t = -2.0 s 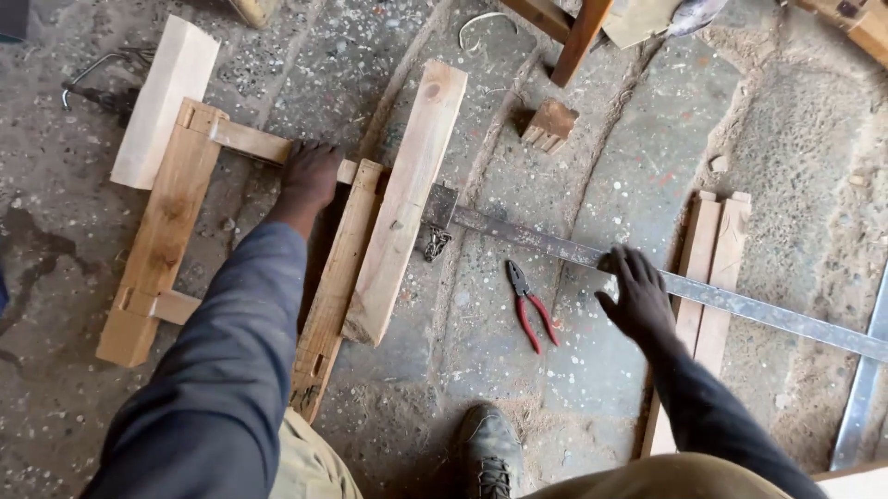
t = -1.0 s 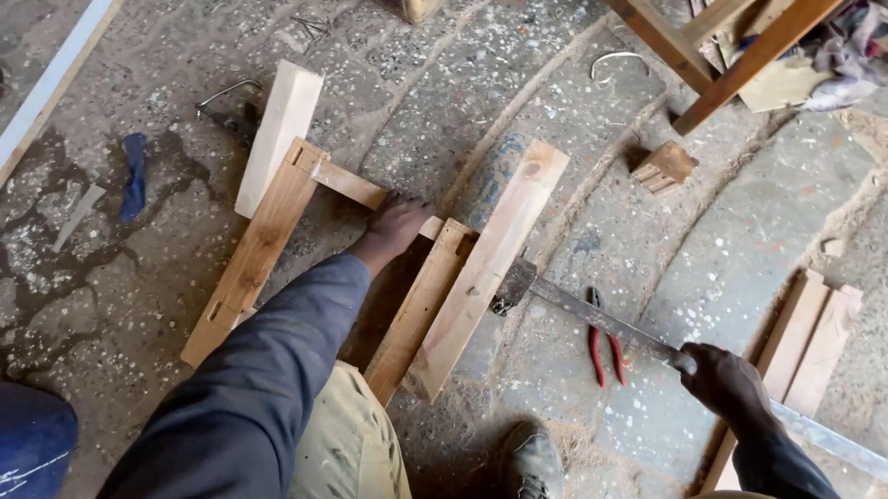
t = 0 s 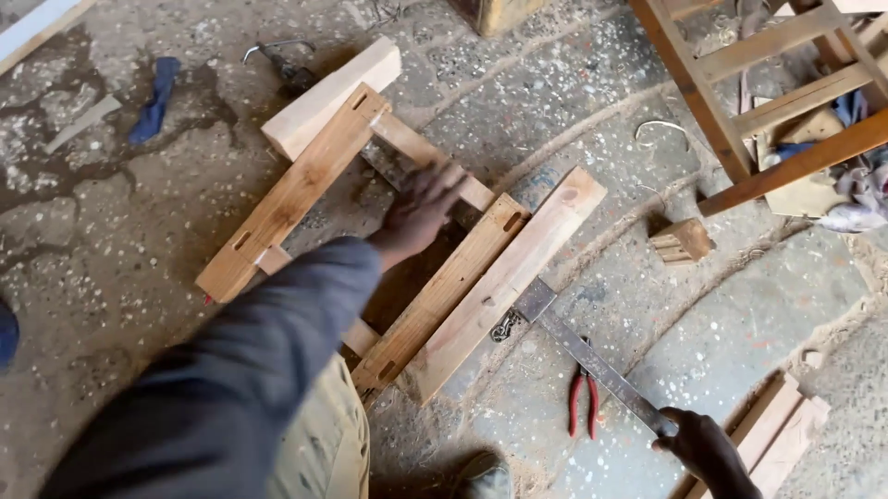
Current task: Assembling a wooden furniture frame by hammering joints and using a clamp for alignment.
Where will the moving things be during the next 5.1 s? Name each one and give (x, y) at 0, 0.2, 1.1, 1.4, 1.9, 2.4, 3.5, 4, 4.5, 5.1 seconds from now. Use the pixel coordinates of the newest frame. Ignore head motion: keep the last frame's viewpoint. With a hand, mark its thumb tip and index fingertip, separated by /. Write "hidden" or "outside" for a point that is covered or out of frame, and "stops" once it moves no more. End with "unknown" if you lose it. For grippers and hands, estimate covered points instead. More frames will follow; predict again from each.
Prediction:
wooden furniture frame: (364, 244) (364, 244) (411, 185) (438, 160) (446, 142) (451, 142) (460, 134) (456, 139) (455, 137) (465, 148)
long metal bar clamp: (583, 353) (581, 352) (581, 354) (582, 354) (581, 349) (589, 351) (570, 312) stops
left hand: (428, 209)/(461, 178) (340, 262)/(298, 255) (389, 226)/(389, 230) (418, 202)/(413, 209) (429, 198)/(418, 186) (425, 216)/(441, 199) (446, 232)/(444, 200) (443, 234)/(450, 204) (437, 236)/(453, 206) (440, 245)/(444, 218)
right hand: (656, 448)/(657, 415) (655, 448)/(655, 417) (651, 450)/(653, 414) (651, 446)/(654, 414) (619, 416)/(626, 375) (568, 355)/(574, 330) (615, 160)/(623, 156) (539, 129)/(562, 100) (550, 105)/(566, 71) (592, 179)/(588, 193)

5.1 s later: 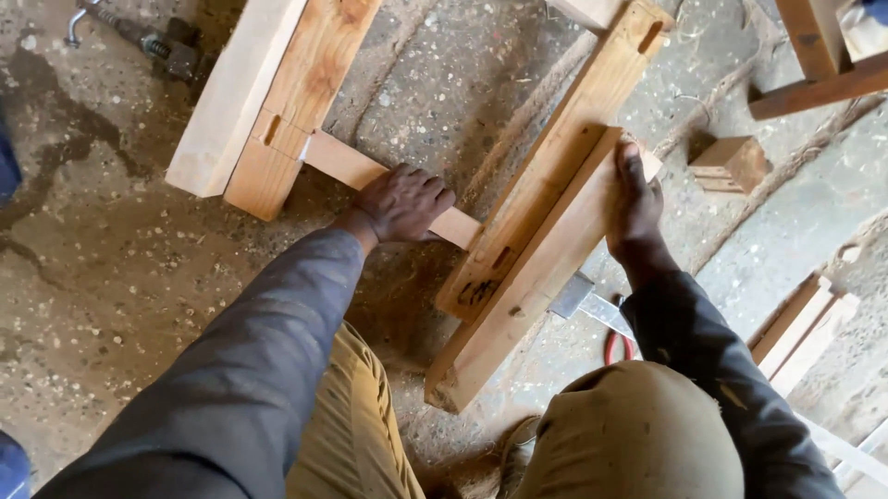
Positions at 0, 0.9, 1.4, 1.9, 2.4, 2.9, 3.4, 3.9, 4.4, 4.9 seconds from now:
wooden furniture frame: (444, 100) (447, 95) (445, 98) (455, 93) (453, 84) (447, 86) (456, 62) (450, 89) (442, 92) (434, 79)
long pale wooden plank: (541, 272) (555, 249) (556, 243) (558, 234) (556, 249) (563, 218) (562, 221) (568, 226) (556, 231) (561, 213)
left hand: (441, 237)/(438, 200) (433, 204)/(439, 196) (431, 209)/(439, 197) (445, 236)/(443, 195) (440, 222)/(448, 186) (436, 238)/(454, 175) (444, 220)/(466, 157) (438, 232)/(452, 191) (436, 243)/(452, 199) (431, 230)/(433, 204)
right hand: (631, 142)/(621, 151) (639, 85)/(634, 123) (620, 104)/(663, 96) (568, 108)/(642, 98) (575, 105)/(645, 88) (587, 71)/(658, 55) (583, 73)/(657, 51) (593, 89)/(651, 78) (541, 210)/(594, 201) (530, 199)/(578, 191)

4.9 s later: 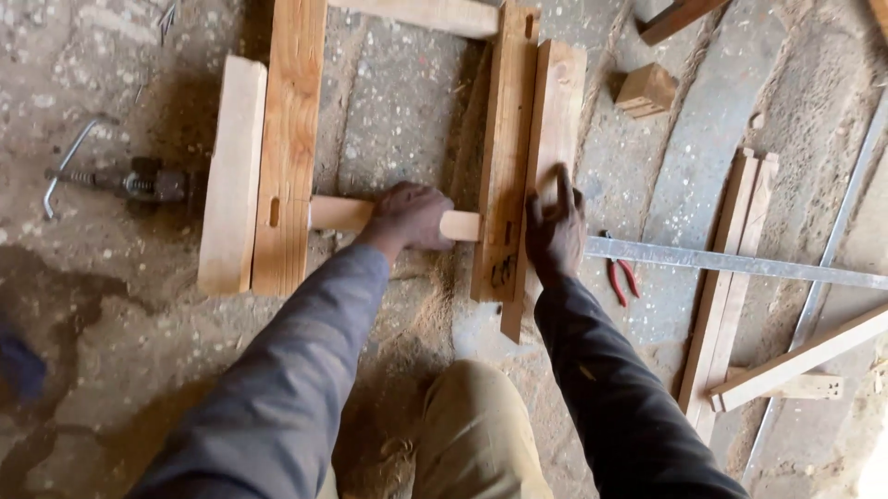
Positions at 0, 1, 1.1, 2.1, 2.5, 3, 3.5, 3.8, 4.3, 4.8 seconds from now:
long metal bar clamp: (638, 251) (638, 251) (638, 251) (638, 251) (638, 251) (638, 251) (638, 251) (638, 251) (577, 222) (578, 238)
long pale wooden plank: (547, 187) (548, 185) (547, 186) (547, 190) (546, 188) (549, 188) (545, 191) (529, 185) (526, 175) (524, 176)
left hand: (452, 246)/(441, 223) (429, 240)/(415, 212) (371, 244)/(358, 227) (248, 173)/(211, 134) (240, 173)/(203, 131) (244, 175)/(207, 132) (238, 176)/(196, 132) (85, 147)/(59, 127) (3, 202)/(27, 211) (70, 222)/(25, 197)
right hand: (528, 189)/(558, 166) (530, 193)/(559, 161) (528, 192)/(559, 160) (527, 190)/(560, 157) (529, 194)/(560, 159) (529, 191)/(561, 156) (525, 191)/(561, 156) (519, 187)/(539, 164) (512, 177)/(540, 158) (511, 178)/(538, 158)

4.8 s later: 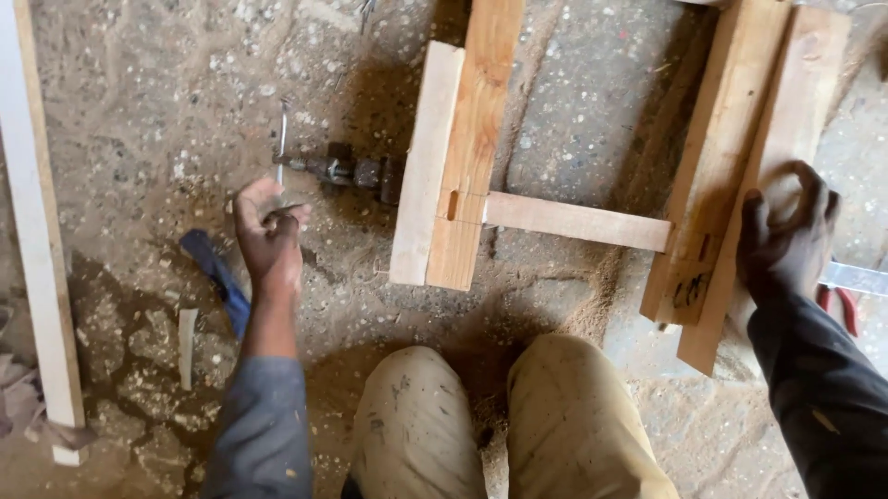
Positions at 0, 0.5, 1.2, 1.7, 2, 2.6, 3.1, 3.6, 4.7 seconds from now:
long pale wooden plank: (770, 187) (782, 191) (777, 187) (802, 208) (804, 209) (806, 218) (792, 212) (791, 222) (774, 235)
left hand: (297, 207)/(267, 184) (294, 70)/(308, 85) (325, 224)/(285, 185) (286, 134)/(285, 135) (297, 92)/(304, 101) (299, 236)/(272, 210) (292, 196)/(293, 197) (328, 66)/(315, 84) (292, 193)/(278, 177)
right hand: (753, 190)/(792, 165) (764, 188)/(797, 168) (760, 191)/(795, 169) (786, 197)/(815, 174) (784, 197)/(810, 173) (792, 203)/(818, 183) (774, 200)/(805, 181) (778, 204)/(807, 183) (767, 208)/(823, 184)

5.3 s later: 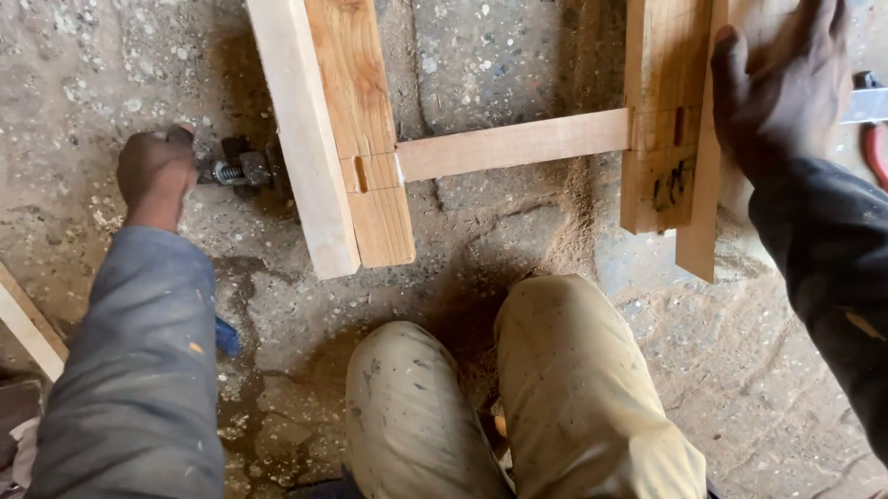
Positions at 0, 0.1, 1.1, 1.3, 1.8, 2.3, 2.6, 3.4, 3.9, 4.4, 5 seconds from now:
long metal bar clamp: (867, 105) (864, 106) (882, 97) (252, 182) (861, 102) (886, 106) (882, 97) outside outside outside outside
long pale wooden plank: (742, 69) (740, 66) (776, 66) (745, 66) (758, 54) (773, 78) (763, 66) (778, 55) (754, 67) (778, 49) (769, 61)
left hand: (189, 133)/(182, 167) (180, 131)/(181, 151) (61, 182)/(86, 182) (51, 131)/(94, 148) (48, 130)/(52, 112) (129, 209)/(123, 205) (160, 197)/(163, 224) (174, 220)/(197, 245) (185, 235)/(192, 213) (166, 189)/(182, 200) (197, 150)/(200, 161)
right hand: (724, 37)/outside (725, 36)/outside (764, 38)/outside (734, 27)/outside (737, 19)/outside (752, 31)/outside (745, 25)/outside (763, 38)/outside (743, 37)/outside (755, 14)/outside (748, 27)/outside

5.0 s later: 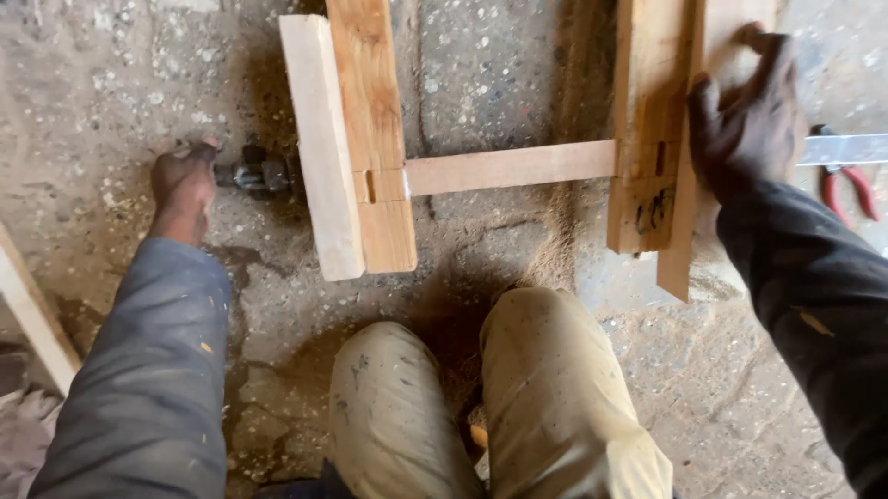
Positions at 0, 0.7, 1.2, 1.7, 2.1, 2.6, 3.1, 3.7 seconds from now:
long metal bar clamp: (846, 150) (837, 144) (852, 136) (848, 147) (857, 134) outside stops
long pale wooden plank: (724, 104) (708, 59) (741, 53) (761, 69) (732, 13) outside outside (828, 6)
left hand: (211, 142)/(211, 154) (181, 133)/(197, 163) (168, 61)/(179, 91) (153, 81)/(160, 100) (172, 61)/(194, 92) (171, 25)/(111, 29) outside (268, 154)/(263, 161)
right hand: (705, 74)/(745, 43) (695, 74)/(742, 34) (709, 55)/(746, 30) (720, 91)/(765, 44) (713, 46)/(753, 15) (709, 28)/(757, 9) (721, 46)/(758, 4) (764, 33)/outside

